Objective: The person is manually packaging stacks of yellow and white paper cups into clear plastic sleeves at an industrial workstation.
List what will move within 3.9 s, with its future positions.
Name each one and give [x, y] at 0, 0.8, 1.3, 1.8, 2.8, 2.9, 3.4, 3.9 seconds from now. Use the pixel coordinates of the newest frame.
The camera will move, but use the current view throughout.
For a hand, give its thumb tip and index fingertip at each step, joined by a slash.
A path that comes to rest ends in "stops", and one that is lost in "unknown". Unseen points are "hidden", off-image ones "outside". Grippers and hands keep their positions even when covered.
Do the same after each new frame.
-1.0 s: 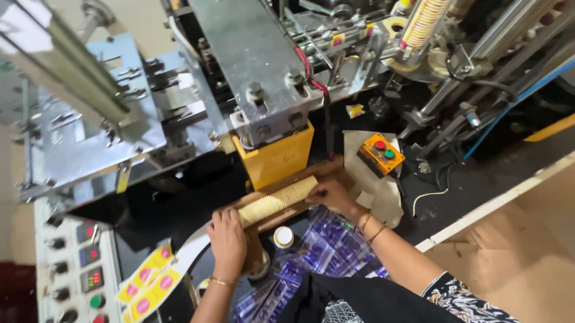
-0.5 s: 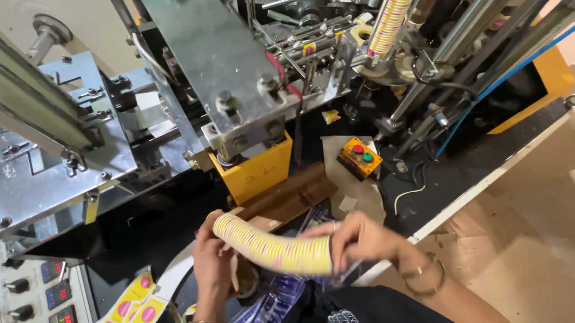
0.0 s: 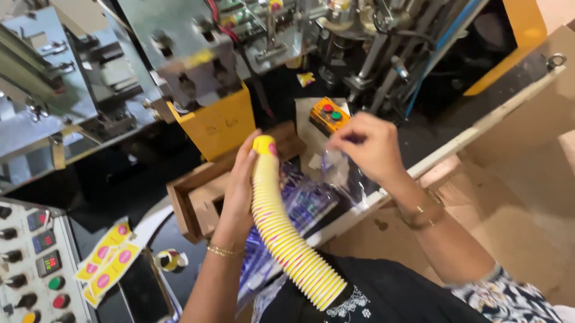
stack of yellow and white paper cups: [279, 231] [355, 255] [422, 228] [456, 290] [406, 294] [392, 296] [318, 315] [312, 313]
clear plastic sleeve with purple print: [338, 172] [354, 147] [420, 194] [461, 286] [410, 292] [399, 295] [323, 307] [315, 311]
left hand: [252, 152]/[258, 133] [340, 167]/[337, 143] [387, 247]/[378, 236] [454, 286]/[438, 273] [395, 288]/[404, 279] [379, 291]/[388, 284] [305, 322]/[300, 318] [313, 311]/[315, 298]
right hand: [334, 146]/[333, 143] [354, 172]/[370, 170] [456, 282]/[473, 290] [468, 298]/[478, 296] [409, 272]/[406, 270] [401, 277]/[398, 275] [352, 296]/[348, 297] [315, 307]/[313, 304]

